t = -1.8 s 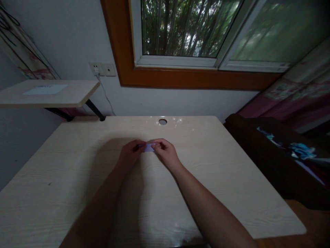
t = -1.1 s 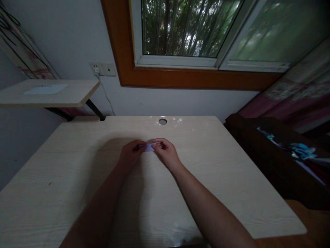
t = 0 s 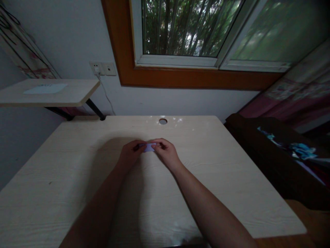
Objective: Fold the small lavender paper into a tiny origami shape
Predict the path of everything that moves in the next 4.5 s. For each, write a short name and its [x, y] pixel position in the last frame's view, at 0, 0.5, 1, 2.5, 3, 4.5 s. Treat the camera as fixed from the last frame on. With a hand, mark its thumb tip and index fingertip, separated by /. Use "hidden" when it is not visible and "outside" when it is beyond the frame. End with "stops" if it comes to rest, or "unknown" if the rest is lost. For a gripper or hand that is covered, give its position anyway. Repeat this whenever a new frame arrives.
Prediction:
left hand: [146, 147]/[146, 144] [145, 146]/[146, 144] [145, 145]/[145, 144] [146, 146]/[145, 140] [146, 147]/[145, 141] [145, 146]/[142, 136]
right hand: [153, 146]/[151, 143] [154, 146]/[152, 144] [153, 146]/[151, 144] [151, 149]/[152, 139] [150, 149]/[151, 141] [153, 145]/[157, 139]

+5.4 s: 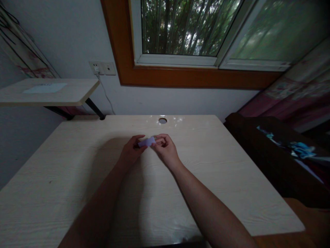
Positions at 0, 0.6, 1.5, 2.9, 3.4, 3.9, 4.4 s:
small lavender paper: [147, 142] [148, 143] [149, 145] [148, 145] [149, 145] [149, 146] [149, 149]
left hand: [146, 147]/[144, 137] [147, 148]/[146, 139] [146, 146]/[146, 142] [142, 142]/[142, 141] [142, 143]/[144, 142] [146, 147]/[144, 147] [146, 148]/[145, 149]
right hand: [153, 144]/[157, 138] [152, 145]/[155, 137] [153, 146]/[153, 138] [150, 149]/[148, 144] [152, 146]/[151, 146] [150, 147]/[149, 147] [151, 147]/[150, 149]

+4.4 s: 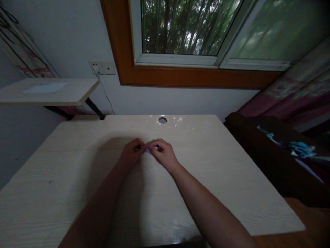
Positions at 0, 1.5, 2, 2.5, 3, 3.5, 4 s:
left hand: [146, 148]/[145, 149] [145, 146]/[145, 143] [146, 147]/[146, 148] [139, 141]/[139, 142] [147, 147]/[145, 147] [147, 148]/[146, 150] [143, 144]/[142, 145]
right hand: [151, 147]/[149, 148] [151, 147]/[150, 140] [151, 148]/[149, 142] [154, 144]/[155, 138] [151, 147]/[150, 143] [151, 148]/[149, 148] [156, 142]/[154, 141]

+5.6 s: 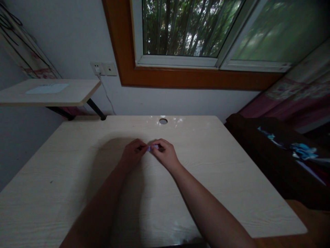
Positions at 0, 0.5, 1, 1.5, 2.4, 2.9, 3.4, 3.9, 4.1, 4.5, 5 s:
left hand: [147, 148]/[146, 149] [146, 147]/[146, 149] [145, 146]/[145, 147] [145, 147]/[145, 148] [147, 148]/[147, 149] [146, 147]/[146, 149] [145, 146]/[145, 147] [141, 143]/[141, 145] [139, 142]/[139, 143] [141, 141]/[141, 141] [143, 143]/[142, 145]
right hand: [153, 147]/[151, 146] [155, 146]/[153, 146] [154, 145]/[152, 145] [155, 145]/[153, 146] [153, 147]/[151, 147] [155, 146]/[153, 146] [154, 145]/[152, 145] [157, 143]/[155, 145] stops

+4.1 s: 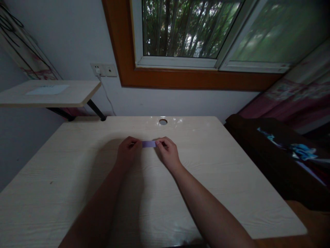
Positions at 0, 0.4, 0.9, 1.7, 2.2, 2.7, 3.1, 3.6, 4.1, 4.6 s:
left hand: [139, 142]/[139, 144] [141, 142]/[141, 142] [143, 144]/[142, 146] [138, 141]/[140, 144] [138, 140]/[139, 144] [138, 141]/[140, 143] [139, 141]/[141, 143] [144, 144]/[145, 146] [144, 143]/[146, 141] [148, 149]/[148, 139]
right hand: [158, 142]/[156, 144] [157, 143]/[155, 144] [159, 142]/[156, 144] [157, 143]/[154, 143] [157, 142]/[155, 143] [157, 143]/[155, 142] [155, 144]/[154, 143] [156, 143]/[155, 145] [155, 146]/[154, 149] [153, 148]/[155, 151]

